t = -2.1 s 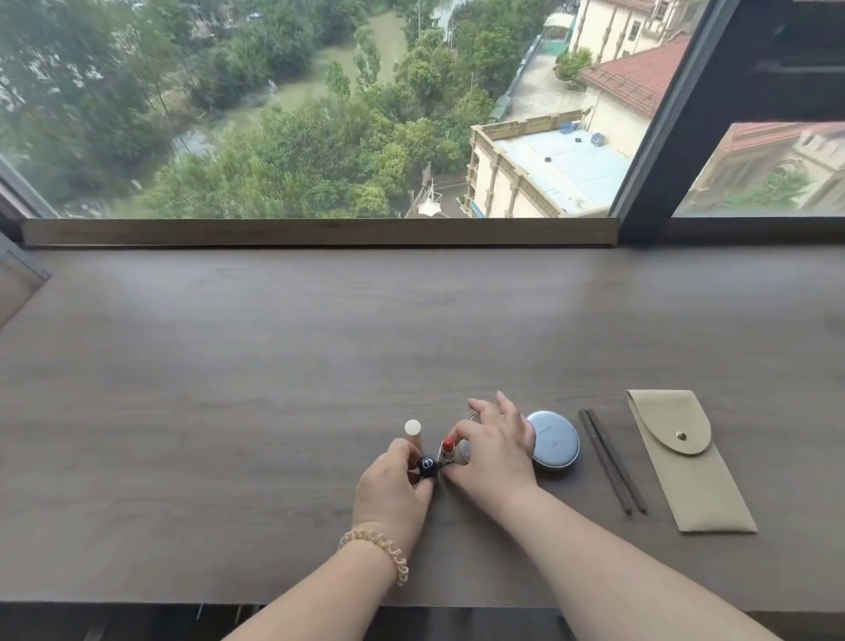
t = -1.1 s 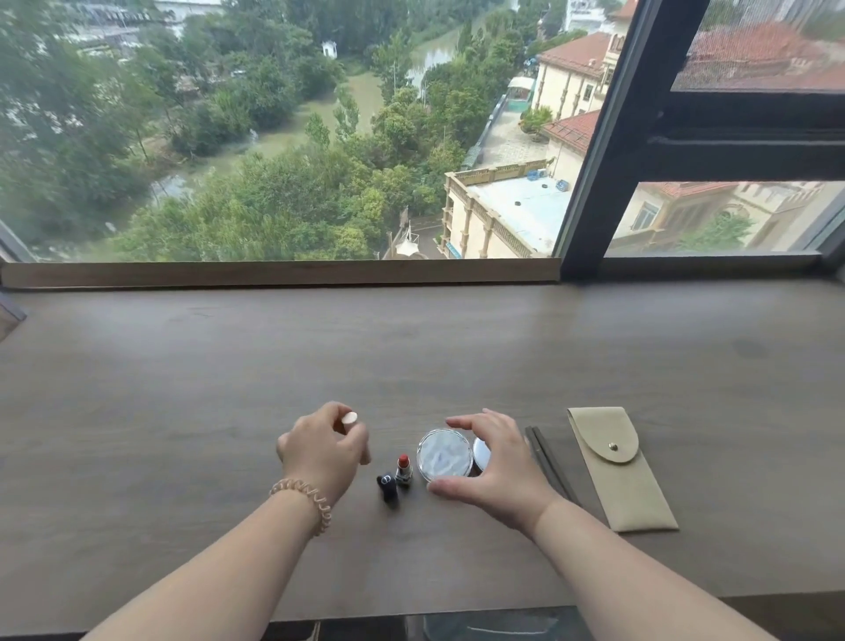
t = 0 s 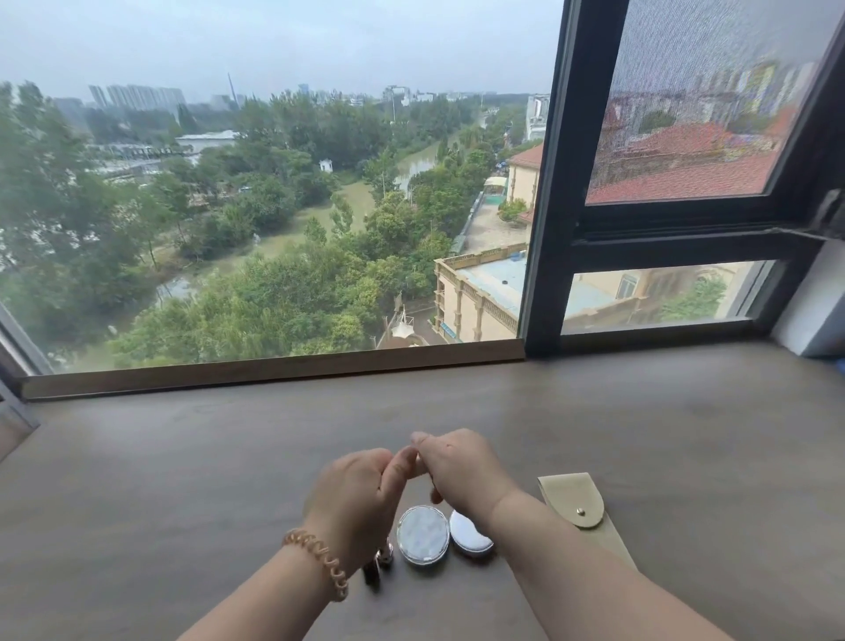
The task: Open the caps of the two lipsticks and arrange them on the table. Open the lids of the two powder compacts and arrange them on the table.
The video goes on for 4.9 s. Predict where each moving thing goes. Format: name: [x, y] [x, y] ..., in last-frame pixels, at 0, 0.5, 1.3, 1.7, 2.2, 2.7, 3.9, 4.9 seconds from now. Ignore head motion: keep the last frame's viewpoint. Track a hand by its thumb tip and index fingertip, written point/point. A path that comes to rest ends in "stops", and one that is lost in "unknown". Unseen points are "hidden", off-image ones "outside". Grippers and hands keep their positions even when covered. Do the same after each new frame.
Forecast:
pink lip gloss tube: hidden [401, 476] [394, 467] [398, 480] [336, 485] [343, 535] [353, 544] [353, 544]
white lip gloss cap with applicator: hidden [415, 471] [406, 463] [421, 471] [430, 467] [380, 502] [374, 527] [374, 527]
shiny silver compact with black puff: [422, 534] [422, 534] [422, 534] [422, 534] [422, 534] [422, 534] [422, 534] [475, 457]
left hand: [412, 445]/[394, 488] [409, 443]/[403, 501] [400, 442]/[384, 495] [399, 451]/[380, 503] [346, 501]/[355, 501] [351, 547]/[355, 537] [339, 565]/[339, 532] [501, 476]/[477, 443]
right hand: [416, 430]/[418, 478] [409, 442]/[423, 479] [398, 450]/[408, 471] [404, 483]/[416, 468] [424, 480]/[426, 471] [376, 502]/[373, 498] [387, 520]/[372, 494] [481, 447]/[468, 462]

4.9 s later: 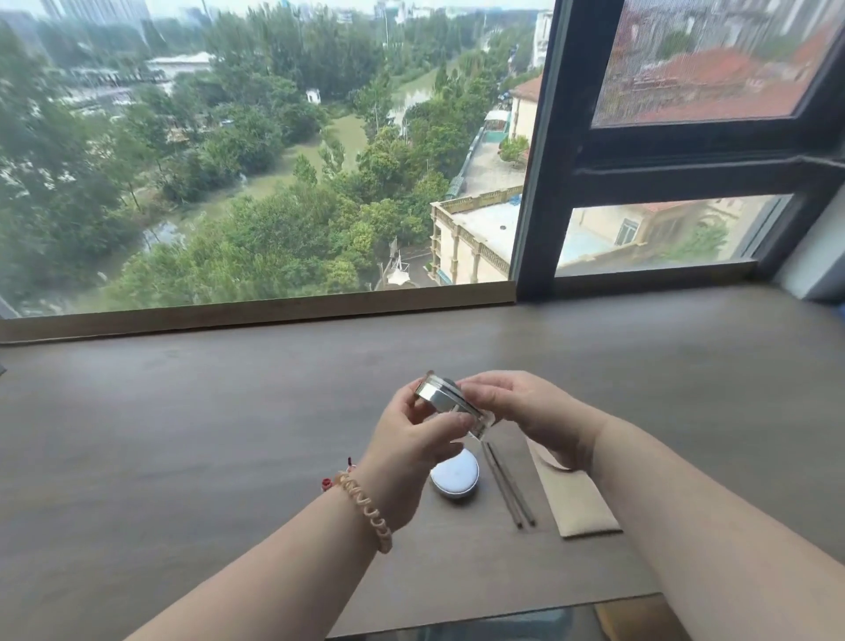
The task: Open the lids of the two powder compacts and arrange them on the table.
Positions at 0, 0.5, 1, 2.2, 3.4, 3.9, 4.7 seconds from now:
shiny silver compact with black puff: [453, 403] [477, 395] [454, 387] [423, 496] [406, 495] [408, 491] [382, 458]
silver-blue compact with pale puff: [454, 472] [454, 472] [454, 472] [454, 472] [452, 470] [459, 475] [441, 443]
left hand: [477, 424]/[455, 388] [494, 403]/[503, 380] [470, 391]/[490, 383] [425, 517]/[428, 517] [409, 510]/[388, 520] [429, 502]/[414, 503] [451, 447]/[442, 420]
right hand: [457, 393]/[444, 408] [490, 393]/[469, 367] [469, 404]/[452, 370] [491, 416]/[478, 435] [458, 482]/[440, 442] [465, 491]/[447, 444] [440, 449]/[426, 423]

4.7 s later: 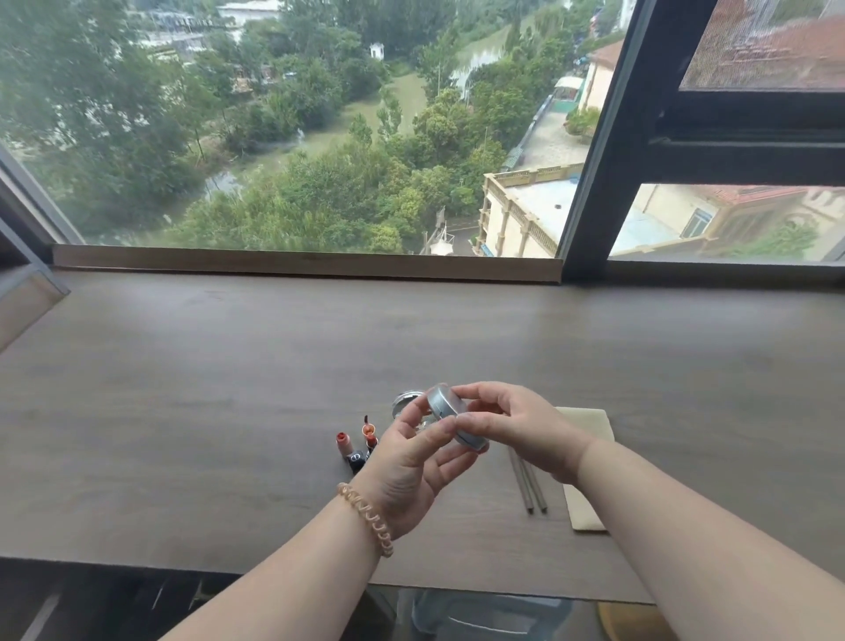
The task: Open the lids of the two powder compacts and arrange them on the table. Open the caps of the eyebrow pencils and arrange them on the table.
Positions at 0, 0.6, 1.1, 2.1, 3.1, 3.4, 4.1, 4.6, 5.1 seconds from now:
silver-blue compact with pale puff: [456, 416] [417, 447] [392, 421] [469, 458] [494, 468] [528, 437] stops
brown eyebrow pencil: [539, 471] [539, 471] [539, 471] [539, 471] [539, 471] [536, 449] [564, 433] [623, 417] [734, 416]
left hand: [465, 422]/[460, 393] [454, 463]/[453, 435] [429, 430]/[446, 408] [467, 489]/[470, 477] [461, 492]/[453, 502] [460, 499]/[454, 506] [504, 444]/[502, 389] [576, 446]/[532, 468] [508, 474]/[477, 510]
right hand: [453, 422]/[444, 394] [449, 461]/[430, 437] [461, 385]/[456, 410] [486, 419]/[488, 414] [525, 470]/[539, 465] [519, 480]/[541, 481] [535, 436]/[548, 435] [577, 379]/[567, 404] [729, 391]/[707, 403]

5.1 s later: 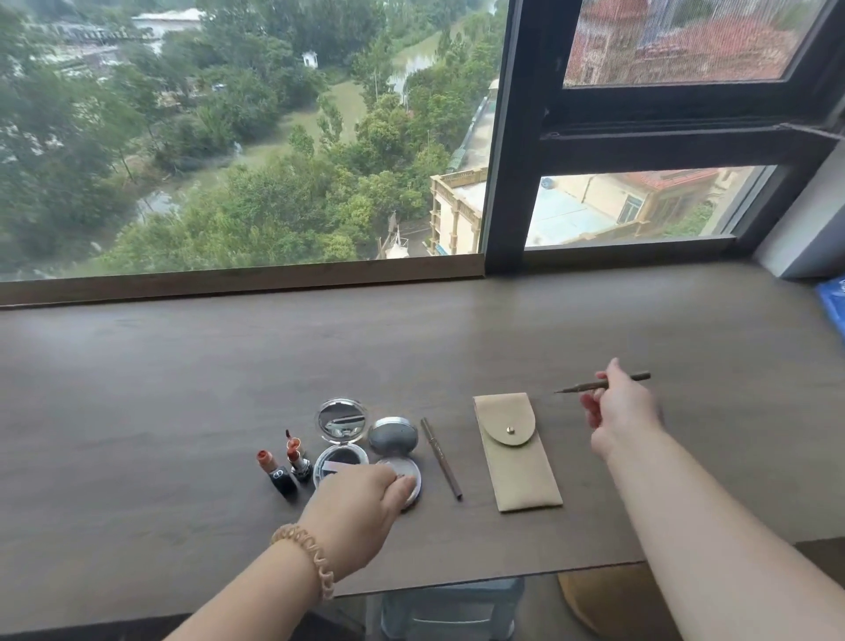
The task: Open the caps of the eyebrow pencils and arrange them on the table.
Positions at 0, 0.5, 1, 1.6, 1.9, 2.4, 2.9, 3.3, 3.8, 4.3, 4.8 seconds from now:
brown eyebrow pencil: [605, 383] [478, 441] [474, 440] [483, 446] [489, 450] stops
brown eyebrow pencil: [441, 459] [441, 459] [441, 459] [456, 416] [477, 415] [494, 409] [494, 423] [494, 405] [611, 354] [461, 454] [454, 444]
brown eyebrow pencil cap: hidden hidden [437, 469] [457, 462] [472, 477] stops
left hand: [415, 467]/[383, 507] [443, 460]/[437, 463] [442, 464]/[424, 474] [456, 453]/[437, 474] [441, 424]/[426, 405] [471, 438]/[470, 453] [471, 438]/[466, 464] [469, 420]/[459, 446] [392, 435]/[393, 469] [434, 458]/[428, 467] [439, 469]/[422, 476]
right hand: [613, 361]/[595, 375] [462, 473]/[462, 428] [453, 504]/[474, 481] [477, 454]/[486, 466] [506, 421]/[510, 424] [524, 374]/[522, 382] [497, 394]/[490, 416] [505, 386]/[496, 401] [621, 326]/[605, 352] [450, 506]/[450, 447] [449, 499]/[458, 462]

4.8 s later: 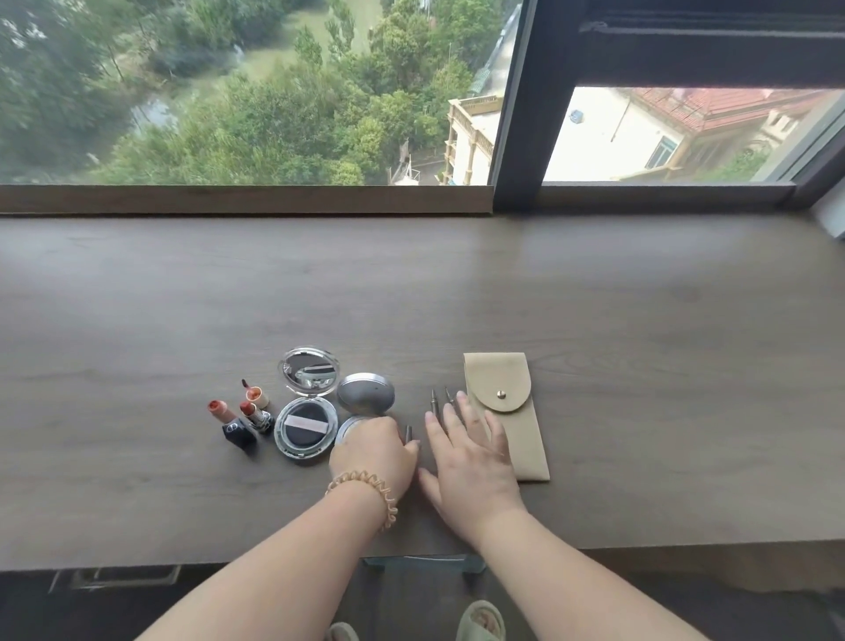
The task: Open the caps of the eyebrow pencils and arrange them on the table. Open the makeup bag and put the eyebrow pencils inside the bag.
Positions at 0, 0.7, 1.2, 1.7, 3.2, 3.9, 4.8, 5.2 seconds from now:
brown eyebrow pencil: [434, 408] [433, 433] stops
brown eyebrow pencil cap: [408, 435] hidden hidden [424, 449] stops
beige makeup pouch: [506, 416] [509, 418] [554, 365] [519, 371] [430, 524] [507, 501] [513, 450] [526, 437]
bunch of makeup brushes: hidden hidden hidden hidden hidden [516, 350] [501, 386] [509, 372]
left hand: [415, 434]/[396, 439] [478, 425]/[467, 433] [494, 390]/[481, 389] [494, 372]/[493, 356] [440, 514]/[445, 454] [490, 506]/[498, 449] [497, 474]/[477, 448] [512, 454]/[487, 425]
right hand: [423, 468]/[438, 426] [503, 417]/[542, 398] [560, 351]/[558, 365] [498, 357]/[517, 276] [383, 375]/[441, 390] [497, 257]/[522, 299] [522, 408]/[523, 403] [539, 405]/[534, 386]

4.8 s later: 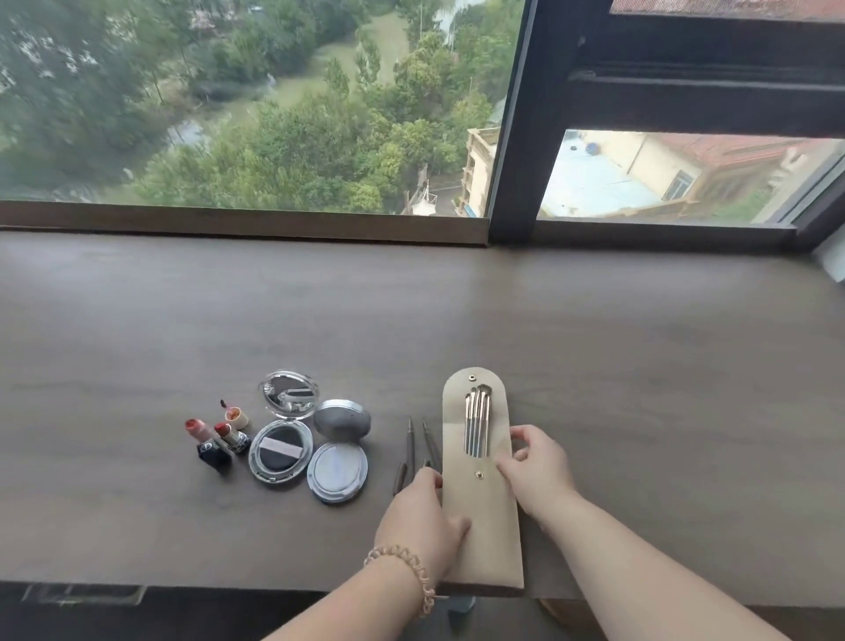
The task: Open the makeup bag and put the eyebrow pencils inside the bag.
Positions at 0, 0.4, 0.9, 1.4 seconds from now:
beige makeup pouch: [479, 489] [496, 477] [496, 482] [504, 475]
bunch of makeup brushes: [477, 420] [487, 406] [488, 414] [493, 412]
left hand: [465, 512]/[449, 483] [482, 491]/[461, 460] [482, 498]/[463, 472] [496, 496]/[477, 472]
right hand: [497, 444]/[498, 438] [516, 442]/[513, 421] [515, 449]/[513, 432] [512, 465]/[520, 432]

